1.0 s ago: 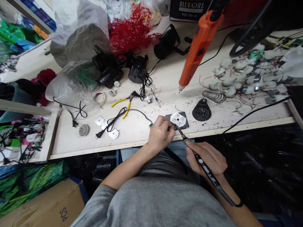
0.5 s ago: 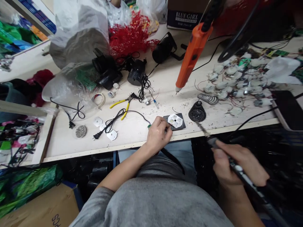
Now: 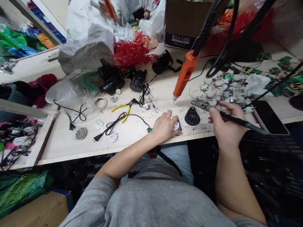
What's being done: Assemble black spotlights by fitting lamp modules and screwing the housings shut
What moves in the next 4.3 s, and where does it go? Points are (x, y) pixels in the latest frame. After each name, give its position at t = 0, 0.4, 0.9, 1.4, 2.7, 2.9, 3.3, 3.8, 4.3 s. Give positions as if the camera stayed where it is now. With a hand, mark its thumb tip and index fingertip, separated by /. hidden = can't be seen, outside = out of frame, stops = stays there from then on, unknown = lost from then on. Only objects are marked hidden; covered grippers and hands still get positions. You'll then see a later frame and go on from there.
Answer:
black soldering iron: (220, 132) (221, 118) stops
black rectangular support block: (178, 126) (170, 124) (160, 124) (160, 123) (154, 128) (154, 128) (154, 129) (152, 131) (149, 132)
white octagonal LED board: (176, 125) (157, 119) (147, 127) (157, 124) (153, 129) (154, 129) (154, 129) (152, 130) (149, 131)
small round motor: hidden (156, 136) (153, 139) (167, 138) (169, 136) (168, 136) (166, 135) (153, 128) (148, 130)
left hand: (181, 132)/(175, 121) (157, 120)/(157, 115) (149, 128)/(147, 117) (159, 125)/(160, 120) (155, 132)/(153, 127) (157, 134)/(153, 127) (156, 135)/(154, 127) (156, 135)/(151, 124) (157, 137)/(149, 121)

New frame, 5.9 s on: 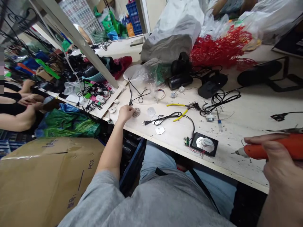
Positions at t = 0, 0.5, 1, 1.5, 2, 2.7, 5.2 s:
black rectangular support block: (204, 144) (204, 144) (204, 144) (204, 144) (208, 144) (210, 145) (207, 141)
left hand: (135, 110)/(135, 113) (171, 124)/(169, 125) (208, 155)/(206, 154) (209, 156)/(210, 156) (202, 142)/(199, 144) (210, 144)/(206, 147) (206, 142)/(209, 141)

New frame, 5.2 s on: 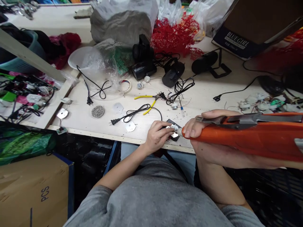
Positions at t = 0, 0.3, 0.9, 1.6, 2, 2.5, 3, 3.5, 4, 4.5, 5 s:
orange electric screwdriver: hidden (235, 118) (215, 110) (237, 114) (241, 120) (227, 116) (250, 138) (264, 144) (222, 112) (210, 104) (255, 116)
left hand: (172, 132)/(174, 130) (177, 133)/(174, 119) (178, 133)/(173, 121) (172, 129)/(172, 126) (165, 125)/(171, 121) (168, 129)/(168, 128) (170, 125)/(165, 132) (170, 120)/(166, 129) (175, 134)/(167, 125) (177, 134)/(173, 122) (177, 133)/(175, 121)

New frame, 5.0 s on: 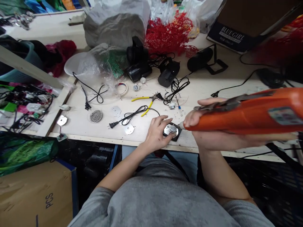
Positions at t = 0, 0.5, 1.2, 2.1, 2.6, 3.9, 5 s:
orange electric screwdriver: (246, 115) (227, 126) (223, 125) (222, 126) (237, 130) (182, 114) (217, 119)
left hand: (175, 134)/(173, 122) (175, 133)/(173, 129) (174, 136)/(174, 129) (176, 134)/(174, 128) (173, 133)/(169, 126) (173, 133)/(167, 127) (177, 139)/(169, 125)
right hand: (284, 137)/(201, 106) (260, 141)/(197, 117) (251, 138)/(201, 117) (243, 139)/(197, 118) (264, 154)/(192, 116) (204, 120)/(165, 115) (261, 133)/(188, 115)

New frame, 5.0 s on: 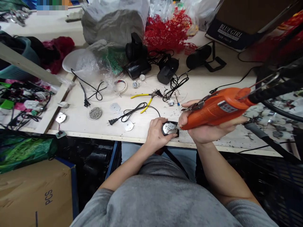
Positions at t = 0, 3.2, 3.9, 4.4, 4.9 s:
black power cord with plug: (128, 114) (134, 135) outside outside hidden
left hand: (176, 135)/(168, 121) (148, 111)/(147, 105) (31, 85)/(49, 89) outside (9, 120)/(3, 121)

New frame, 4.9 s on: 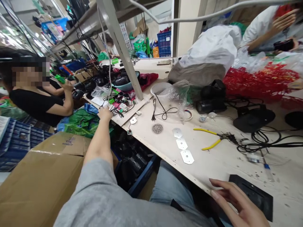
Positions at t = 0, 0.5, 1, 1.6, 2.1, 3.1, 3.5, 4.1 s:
black rectangular support block: (252, 196) (252, 196) (247, 189) (267, 194) stops
white octagonal LED board: (134, 120) (134, 121) (136, 116) (269, 202) (262, 195) (251, 181) (248, 181) (248, 182)
left hand: (116, 110)/(113, 110) (138, 122)/(134, 119) (133, 110)/(139, 116) (276, 188)/(253, 193) outside/(265, 223) (241, 191)/(246, 187) (239, 190)/(244, 189) (239, 190)/(244, 192)

